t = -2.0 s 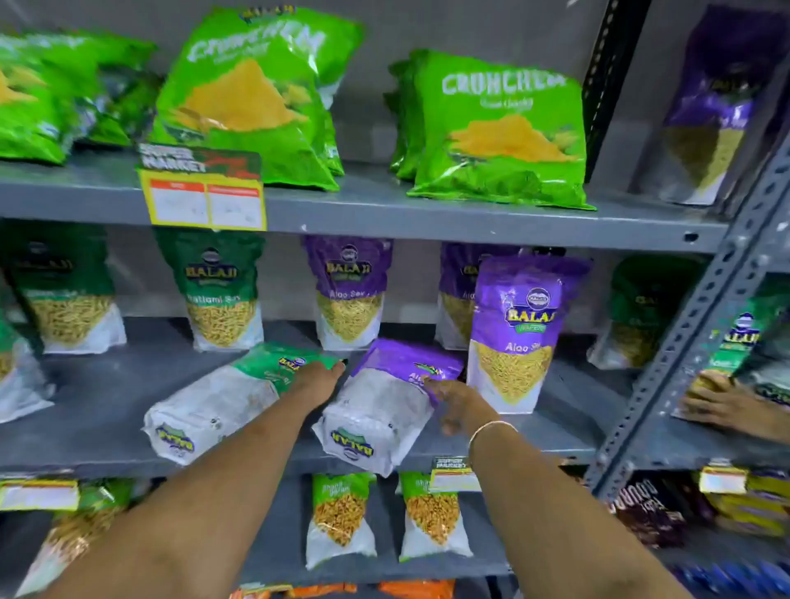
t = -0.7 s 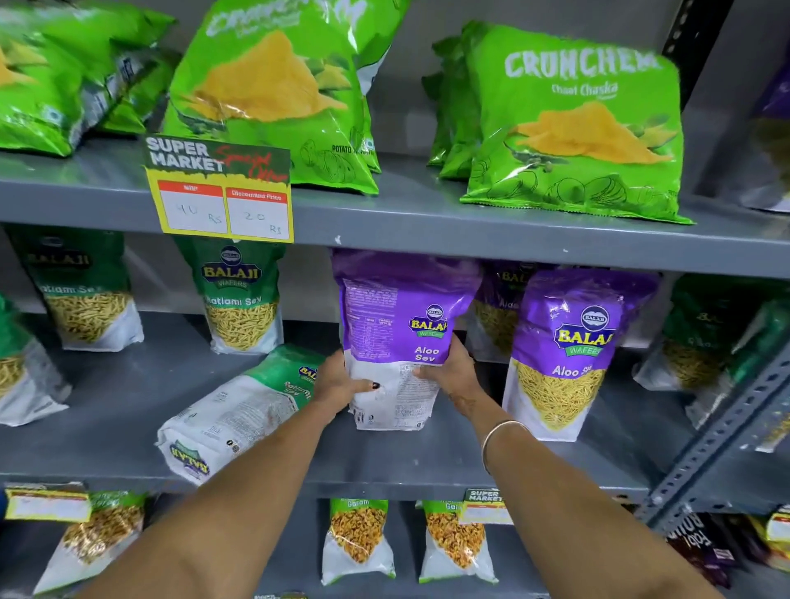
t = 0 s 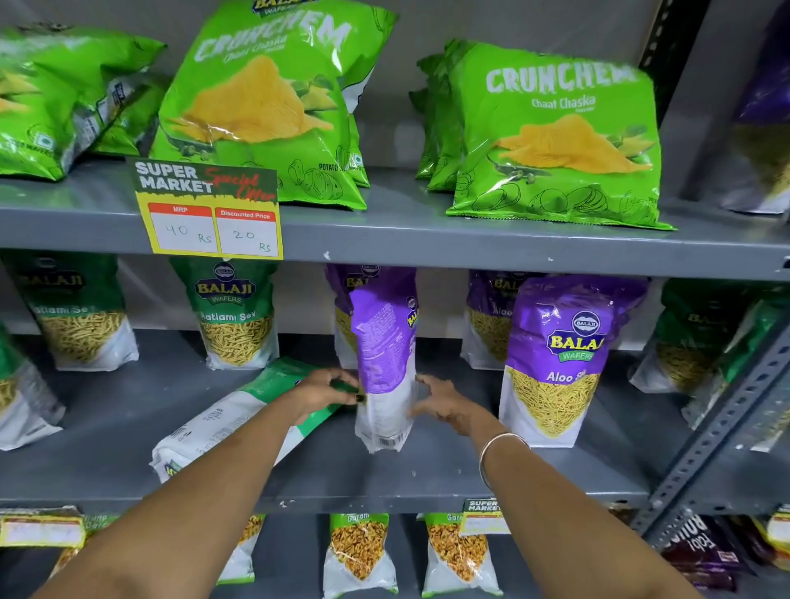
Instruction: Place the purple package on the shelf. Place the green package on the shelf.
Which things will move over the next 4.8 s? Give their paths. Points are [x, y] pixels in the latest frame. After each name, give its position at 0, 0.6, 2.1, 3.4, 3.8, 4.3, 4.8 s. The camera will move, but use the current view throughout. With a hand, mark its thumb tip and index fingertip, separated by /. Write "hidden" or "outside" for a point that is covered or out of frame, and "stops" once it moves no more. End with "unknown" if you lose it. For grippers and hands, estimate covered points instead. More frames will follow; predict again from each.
purple Aloo Sev pouch: [386, 358] [395, 360] [403, 352] stops
green Ratlami Sev pouch: [235, 417] [235, 417] [233, 437] [208, 349] stops
left hand: [355, 405]/[359, 385] [375, 405]/[355, 365] [196, 404]/[190, 415] [180, 416]/[165, 381] [160, 413]/[182, 380] [180, 418]/[191, 371] [180, 402]/[182, 376]
right hand: [408, 414]/[408, 384] [408, 424]/[412, 383] [296, 422]/[306, 442] [223, 406]/[254, 374] [230, 399]/[268, 392] [180, 430]/[234, 386] [214, 424]/[245, 381]

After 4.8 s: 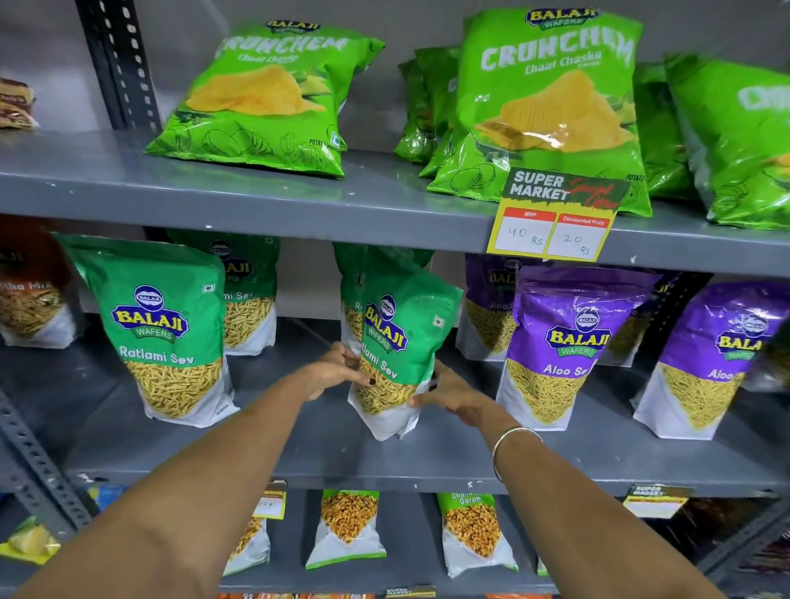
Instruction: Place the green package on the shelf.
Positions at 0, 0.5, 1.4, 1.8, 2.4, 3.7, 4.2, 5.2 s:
green Ratlami Sev pouch: [397, 343] [393, 338] [390, 338] [390, 338] [390, 338] [390, 338] [391, 340] [392, 368]
green Ratlami Sev pouch: [158, 331] [158, 331] [158, 331] [172, 327] [157, 361] [161, 369] stops
left hand: [365, 388]/[359, 363] [367, 388]/[347, 359] [152, 412]/[139, 399] [168, 406]/[158, 379] [149, 440]/[140, 408] [147, 465]/[142, 408] [368, 408]/[339, 369] [372, 439]/[346, 406]
right hand: [407, 409]/[413, 369] [401, 396]/[408, 361] [224, 412]/[262, 394] [182, 400]/[210, 369] [159, 432]/[198, 403] [290, 419]/[328, 411] [406, 400]/[434, 367] [396, 445]/[414, 394]

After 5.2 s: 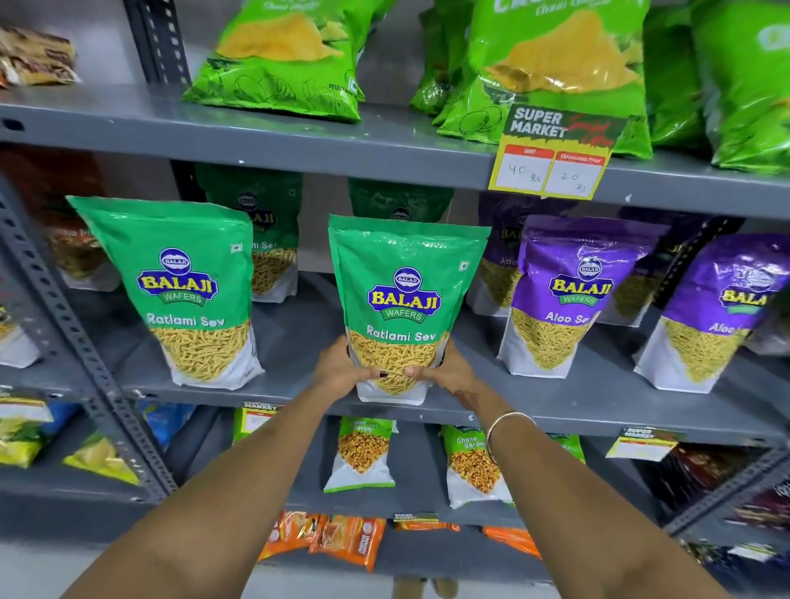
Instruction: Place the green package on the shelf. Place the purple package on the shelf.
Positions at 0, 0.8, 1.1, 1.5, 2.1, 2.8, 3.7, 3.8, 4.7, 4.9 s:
purple Aloo Sev pouch: [567, 296] [567, 296] [567, 296] [567, 296] [566, 311] [576, 327] [569, 326] stops
purple Aloo Sev pouch: [716, 314] [716, 314] [716, 314] [716, 314] [716, 314] [716, 314] [716, 314] [716, 314] [727, 332] [738, 339]
left hand: [383, 371]/[360, 343] [388, 370]/[357, 339] [416, 369]/[387, 326] [538, 359]/[486, 318] [554, 374]/[519, 347] [566, 386]/[520, 362] [698, 386]/[684, 341] [713, 371]/[691, 333] [718, 387]/[688, 368] [724, 395]/[700, 379]
right hand: [404, 376]/[423, 337] [402, 370]/[434, 340] [489, 358]/[514, 352] [581, 345]/[595, 325] [576, 371]/[579, 344] [590, 389]/[583, 360] [739, 370]/[763, 355] [743, 363]/[765, 348] [743, 387]/[731, 360] [748, 394]/[737, 366]

